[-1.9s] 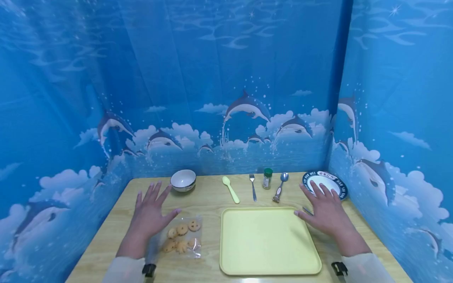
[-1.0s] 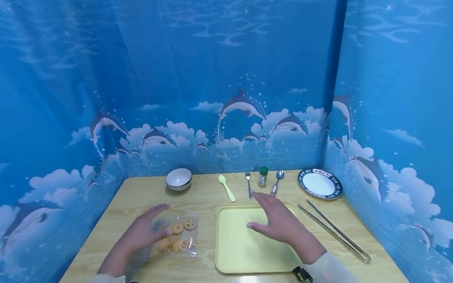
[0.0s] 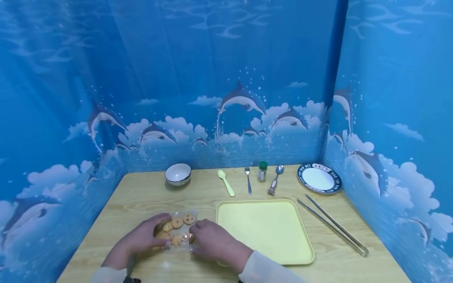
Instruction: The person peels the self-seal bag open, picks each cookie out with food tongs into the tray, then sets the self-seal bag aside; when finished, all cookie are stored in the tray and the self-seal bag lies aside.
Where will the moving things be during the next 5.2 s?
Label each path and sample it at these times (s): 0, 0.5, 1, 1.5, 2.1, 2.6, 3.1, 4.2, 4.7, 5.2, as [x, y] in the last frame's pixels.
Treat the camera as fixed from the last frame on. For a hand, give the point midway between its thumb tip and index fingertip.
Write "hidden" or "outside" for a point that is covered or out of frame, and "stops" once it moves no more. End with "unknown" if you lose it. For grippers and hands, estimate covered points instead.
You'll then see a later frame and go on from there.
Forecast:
right hand: [191, 243] [189, 244] [189, 246] [195, 244] [192, 242] [196, 235] [201, 232] [199, 223] [202, 221] [197, 223]

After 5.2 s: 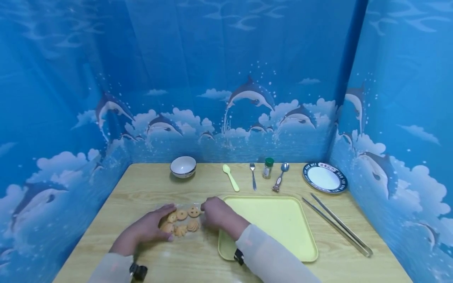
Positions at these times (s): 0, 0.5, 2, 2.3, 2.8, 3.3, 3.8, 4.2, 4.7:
metal food tongs: [339, 225] [339, 225] [339, 225] [339, 225] [339, 225] [339, 225] [336, 223] [336, 223] [317, 211]
left hand: [175, 222] [173, 218] [168, 214] stops
right hand: [202, 217] [204, 227] [205, 227] [206, 227] [213, 216] [294, 206] [336, 218] [336, 223] [313, 213]

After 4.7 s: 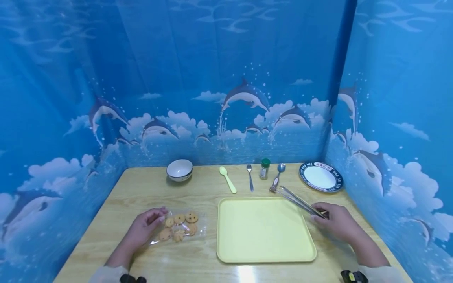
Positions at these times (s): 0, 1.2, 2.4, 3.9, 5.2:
metal food tongs: [314, 211] [229, 219] [223, 221] [263, 219] [235, 228]
smiley-face cookie: [192, 217] [192, 217] [192, 216] [234, 209] [233, 211]
right hand: [310, 213] [228, 223] [221, 225] [263, 222] [237, 230]

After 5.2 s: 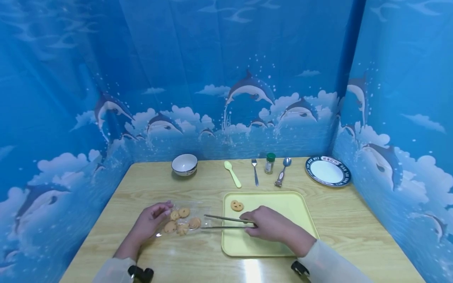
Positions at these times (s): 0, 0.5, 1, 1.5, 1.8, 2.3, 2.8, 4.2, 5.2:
metal food tongs: [239, 223] [231, 224] [229, 223] [256, 219] [277, 216] [291, 216] [291, 215] [224, 216] [230, 214]
round swirl cookie: [195, 223] [195, 223] [196, 222] [221, 212] [244, 206] [260, 205] stops
round cookie with a hole: [184, 212] [184, 212] [184, 212] [184, 212] [184, 212] [184, 212] [184, 212] [184, 212] [194, 210]
right hand: [242, 225] [233, 228] [232, 226] [259, 221] [282, 220] [297, 220] [297, 220] [224, 218] [229, 217]

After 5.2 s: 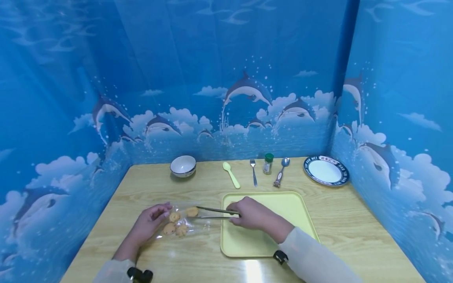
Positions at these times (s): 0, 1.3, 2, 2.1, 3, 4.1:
metal food tongs: [228, 215] [310, 217] [313, 219] [313, 219] [243, 216] [215, 223]
round cookie with a hole: [193, 211] [277, 203] [280, 206] stops
right hand: [227, 217] [317, 222] [321, 224] [321, 224] [247, 218] [218, 223]

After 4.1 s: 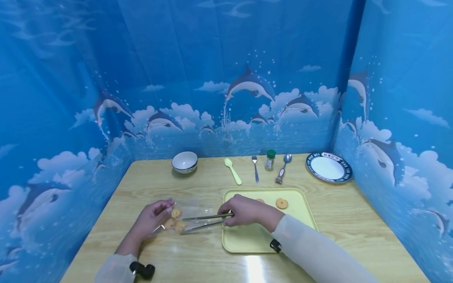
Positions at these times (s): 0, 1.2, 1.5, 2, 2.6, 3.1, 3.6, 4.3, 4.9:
metal food tongs: [217, 219] [211, 220] [215, 220] [237, 214] [267, 220] [276, 226] [271, 222] [230, 213] [211, 211]
scalloped leaf-shaped cookie: [180, 226] [177, 226] [181, 224] [201, 216] [232, 218] [240, 224] stops
right hand: [220, 220] [214, 221] [219, 220] [240, 216] [274, 223] [283, 229] [278, 225] [232, 215] [212, 212]

